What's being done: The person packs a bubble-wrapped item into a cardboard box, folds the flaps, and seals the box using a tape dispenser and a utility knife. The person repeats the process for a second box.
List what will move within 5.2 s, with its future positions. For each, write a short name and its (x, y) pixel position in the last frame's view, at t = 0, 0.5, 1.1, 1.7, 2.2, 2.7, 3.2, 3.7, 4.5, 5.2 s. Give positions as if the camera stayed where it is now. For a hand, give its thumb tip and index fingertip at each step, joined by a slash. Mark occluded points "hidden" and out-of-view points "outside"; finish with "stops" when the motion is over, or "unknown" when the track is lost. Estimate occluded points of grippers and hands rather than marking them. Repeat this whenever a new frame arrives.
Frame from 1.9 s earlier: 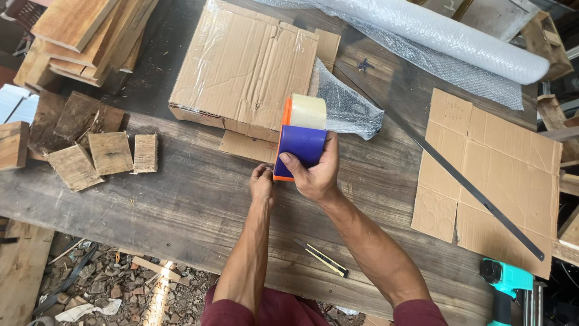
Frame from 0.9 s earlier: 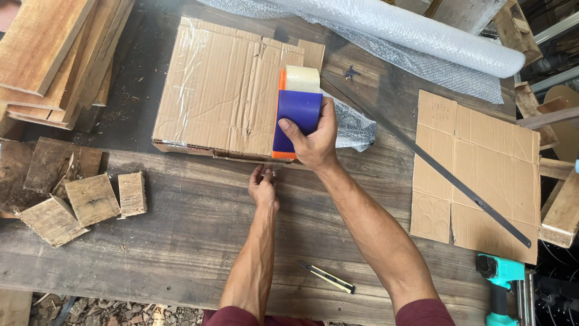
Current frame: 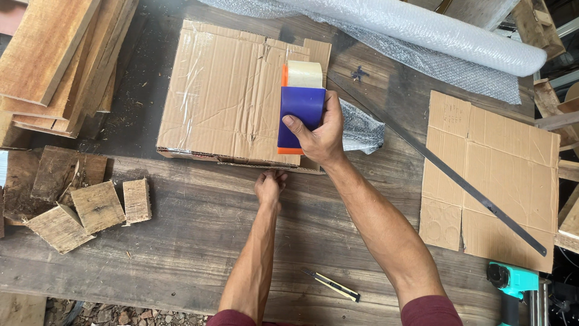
blue and orange tape dispenser: (301, 108) (305, 93) (306, 80) (293, 85) (292, 85) (293, 82) (303, 35) (296, 40) (300, 5) outside
cardboard box: (235, 96) (238, 93) (245, 78) (245, 58) (250, 63) (254, 61) (256, 53) (255, 50) (255, 34) (248, 56)
left hand: (273, 171)/(276, 170) (275, 177)/(261, 175) (277, 167)/(271, 148) (280, 169)/(277, 145) (282, 169)/(285, 147) (286, 174)/(288, 138) (289, 175)/(290, 136) (307, 137)/(285, 120) (312, 123)/(293, 87) (318, 92)/(292, 59)
right hand: (283, 115)/(306, 103) (291, 87)/(311, 85) (295, 66)/(310, 67) (281, 69)/(298, 73) (279, 71)/(291, 74) (278, 67)/(289, 68) (285, 15)/(299, 23) (284, 24)/(298, 30) outside (277, 2)/outside

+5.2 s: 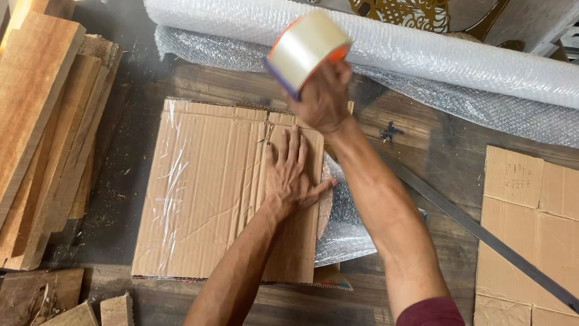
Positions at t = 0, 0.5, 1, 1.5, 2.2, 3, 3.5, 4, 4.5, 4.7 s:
blue and orange tape dispenser: (308, 54) (382, 137) (397, 253) (341, 296) outside outside outside (231, 315) (217, 288) (215, 277)
cardboard box: (233, 190) (232, 193) (233, 189) (244, 193) (231, 213) (221, 207) stops
left hand: (338, 180)/(303, 134) (336, 179)/(307, 134) (339, 152)/(308, 114) (225, 195)/(177, 156) (185, 312)/(140, 290) outside/(258, 320) (244, 323)/(244, 312) (261, 274)/(258, 271) (249, 263)/(249, 261) (251, 260)/(239, 261)
right hand: (278, 81)/(290, 63) (357, 137)/(378, 115) (375, 259)/(392, 238) (319, 309)/(335, 299) outside/(345, 308) outside/(257, 314) outside/(198, 310) (200, 324)/(231, 294) (185, 298)/(218, 266) (181, 287)/(214, 257)

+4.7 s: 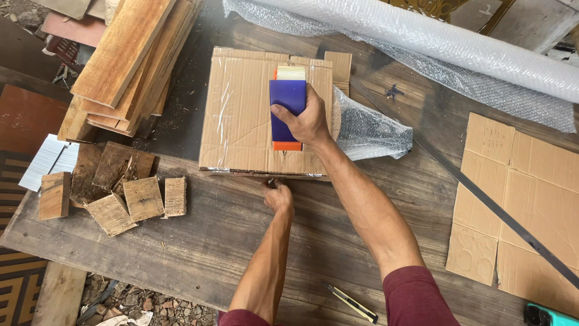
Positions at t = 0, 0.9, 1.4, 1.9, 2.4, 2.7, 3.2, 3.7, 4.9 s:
blue and orange tape dispenser: (288, 108) (294, 100) (290, 96) (288, 94) (288, 96) (287, 97) (287, 94) (290, 89) (281, 53)
cardboard box: (267, 112) (267, 112) (270, 103) (270, 103) (270, 100) (270, 102) (268, 108) (266, 115) (281, 176)
bubble-wrapped dark item: (366, 129) (366, 129) (366, 129) (366, 129) (366, 129) (366, 129) (366, 129) (366, 129) (390, 154)
left hand: (278, 181)/(267, 184) (273, 173)/(249, 168) (280, 170)/(263, 155) (282, 165)/(261, 153) (287, 169)/(275, 145) (276, 147)/(258, 121) (274, 69)/(271, 57) (290, 56)/(284, 53) (277, 110)/(272, 117)
right hand: (270, 106)/(288, 98) (277, 93)/(292, 86) (272, 86)/(289, 83) (274, 77)/(291, 81) (274, 81)/(291, 84) (275, 84)/(291, 87) (273, 86)/(287, 91) (275, 80)/(286, 83) (263, 35)/(276, 42)

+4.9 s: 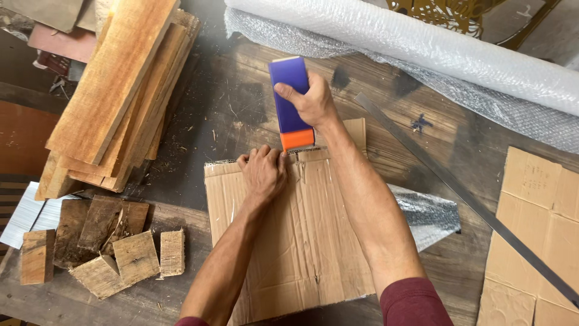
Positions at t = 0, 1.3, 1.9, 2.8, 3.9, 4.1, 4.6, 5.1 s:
blue and orange tape dispenser: (291, 102) (280, 112) (283, 119) (279, 107) (391, 169) (372, 190) (355, 172) (347, 190)
cardboard box: (289, 231) (284, 222) (283, 226) (289, 238) (325, 317) outside outside (287, 320)
bubble-wrapped dark item: (419, 216) (404, 211) (404, 211) (412, 209) outside outside outside outside
left hand: (285, 154)/(280, 160) (285, 151)/(275, 159) (307, 170)/(273, 152) (297, 183)/(291, 167) (346, 300)/(312, 238) (341, 317)/(303, 260) outside/(288, 297) outside/(329, 264)
right hand: (270, 83)/(286, 87) (262, 97)/(276, 100) (269, 103)/(281, 107) (260, 90)/(277, 93) (392, 118)/(395, 129) (371, 139)/(374, 149) (339, 129)/(351, 135) (323, 170)/(359, 158)

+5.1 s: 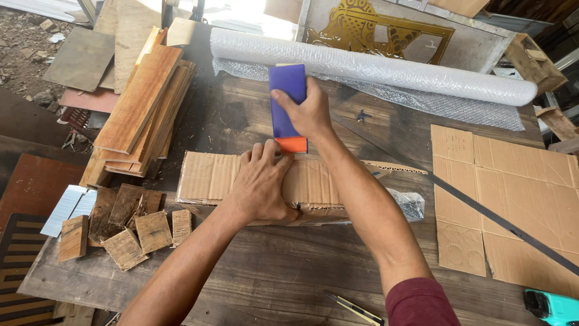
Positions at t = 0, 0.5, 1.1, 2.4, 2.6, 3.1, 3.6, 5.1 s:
blue and orange tape dispenser: (289, 107) (283, 86) (314, 62) (267, 181) (256, 184) (214, 202) (195, 192) (203, 204)
cardboard box: (265, 186) (264, 185) (267, 184) (298, 195) (301, 192) (299, 192) (298, 191) (309, 214)
bubble-wrapped dark item: (398, 205) (398, 205) (392, 187) (281, 117) (281, 114) (276, 116) (276, 116) (311, 131)
left hand: (294, 220)/(290, 163) (299, 217)/(294, 164) (305, 189)/(291, 145) (240, 164)/(240, 168) (235, 162)/(240, 162) (213, 197)/(209, 194) (211, 201)/(203, 196) (259, 198)/(248, 206)
right hand: (271, 91)/(292, 90) (260, 109)/(284, 101) (275, 93)/(315, 92) (250, 175)/(259, 168) (240, 174)/(248, 170) (205, 187)/(210, 189) (255, 184)/(268, 165) (350, 218)/(369, 203)

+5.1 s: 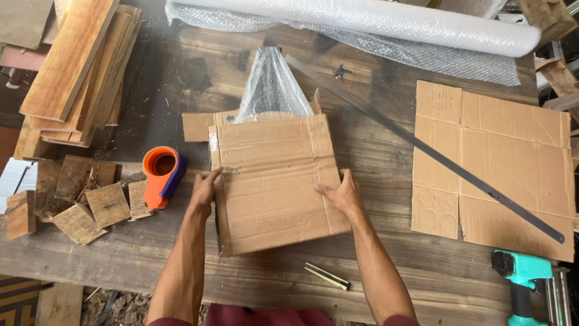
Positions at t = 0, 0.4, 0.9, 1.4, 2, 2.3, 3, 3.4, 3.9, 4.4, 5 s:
cardboard box: (276, 184) (282, 200) (298, 163) (308, 146) (299, 146) (299, 148) (304, 152) stops
bubble-wrapped dark item: (273, 92) (282, 103) (331, 46) (352, 65) (341, 74) (331, 72) (333, 73) (329, 68) (322, 60) (326, 64) (330, 62)
left hand: (222, 168)/(213, 176) (230, 173)/(226, 172) (248, 158)/(238, 126) (238, 138)/(221, 98) (233, 129)/(215, 87) (237, 131)/(220, 88) (291, 139)/(267, 109) (286, 139)/(266, 114) (283, 134)/(264, 111) (311, 156)/(264, 99) (299, 145)/(275, 97)
right hand: (316, 187)/(340, 171) (329, 157)/(342, 158) (356, 144)/(371, 124) (362, 156)/(399, 119) (335, 123)/(375, 79) (334, 119)/(363, 78) (329, 142)/(374, 84) (330, 141)/(350, 106) (328, 138)/(346, 90) (351, 150)/(362, 103) (353, 156)/(356, 111)

